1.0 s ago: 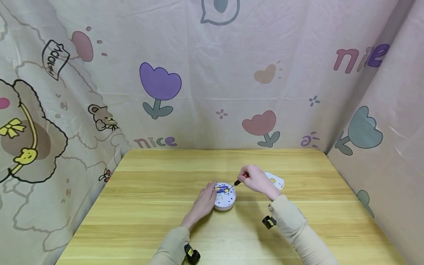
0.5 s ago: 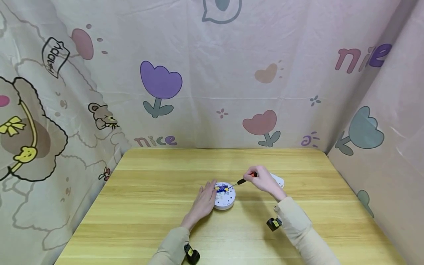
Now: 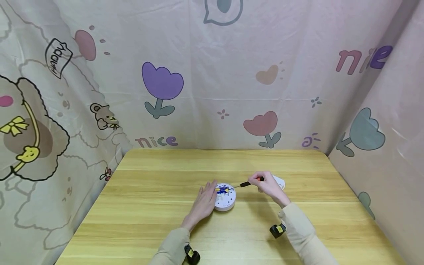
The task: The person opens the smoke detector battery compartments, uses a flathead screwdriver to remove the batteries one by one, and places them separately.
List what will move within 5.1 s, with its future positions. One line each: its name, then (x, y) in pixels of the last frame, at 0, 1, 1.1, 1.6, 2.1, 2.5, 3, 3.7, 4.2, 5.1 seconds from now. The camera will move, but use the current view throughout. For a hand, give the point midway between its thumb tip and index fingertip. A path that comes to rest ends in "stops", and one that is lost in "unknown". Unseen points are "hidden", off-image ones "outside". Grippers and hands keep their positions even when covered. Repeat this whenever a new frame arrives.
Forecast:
black and orange screwdriver: (248, 183) (251, 185) (251, 186) (252, 186) (253, 187) (252, 188) (253, 189) (254, 187) (255, 186) (258, 186)
right hand: (245, 183) (248, 186) (249, 186) (250, 187) (250, 187) (251, 189) (252, 190) (252, 188) (252, 187) (256, 186)

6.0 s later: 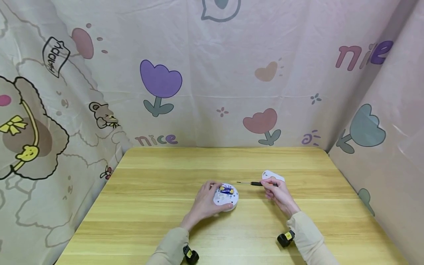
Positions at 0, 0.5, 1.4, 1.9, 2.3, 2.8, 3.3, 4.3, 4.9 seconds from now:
black and orange screwdriver: (259, 183) (259, 184) (261, 184) (262, 185) (262, 185) (262, 185) (259, 185) (251, 190) (246, 190)
blue and gold battery: (226, 189) (230, 191) (232, 196) (230, 198) stops
right hand: (258, 184) (258, 185) (260, 185) (262, 186) (261, 186) (262, 185) (258, 186) (249, 191) (242, 191)

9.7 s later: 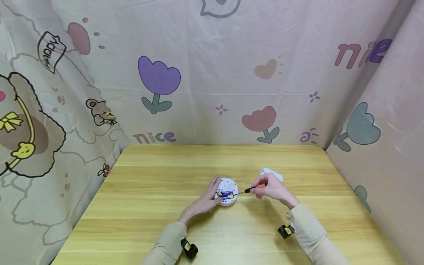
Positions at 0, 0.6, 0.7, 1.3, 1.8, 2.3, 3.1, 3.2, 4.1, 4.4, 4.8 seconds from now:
black and orange screwdriver: (251, 188) (254, 189) (255, 189) (256, 190) (256, 190) (257, 190) (259, 184) stops
right hand: (249, 193) (251, 193) (252, 193) (253, 193) (253, 193) (254, 194) (257, 187) stops

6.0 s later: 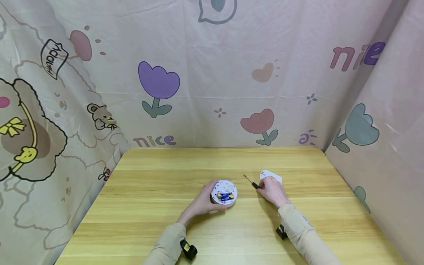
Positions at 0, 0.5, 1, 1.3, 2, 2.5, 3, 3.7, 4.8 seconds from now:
blue and gold battery: (227, 198) (227, 198) (227, 198) (227, 198) (227, 199) (228, 198) (237, 192) (261, 185) (264, 187)
right hand: (255, 191) (248, 187) (234, 196) (230, 198) (228, 201) (229, 199) (240, 194) (264, 188) (266, 192)

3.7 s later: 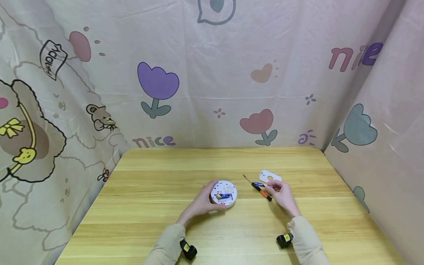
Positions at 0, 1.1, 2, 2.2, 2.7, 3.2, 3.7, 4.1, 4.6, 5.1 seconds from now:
right hand: (263, 188) (266, 192) (266, 188) (259, 187) (231, 196) (222, 200) (220, 201) (221, 201) (221, 199) (221, 197)

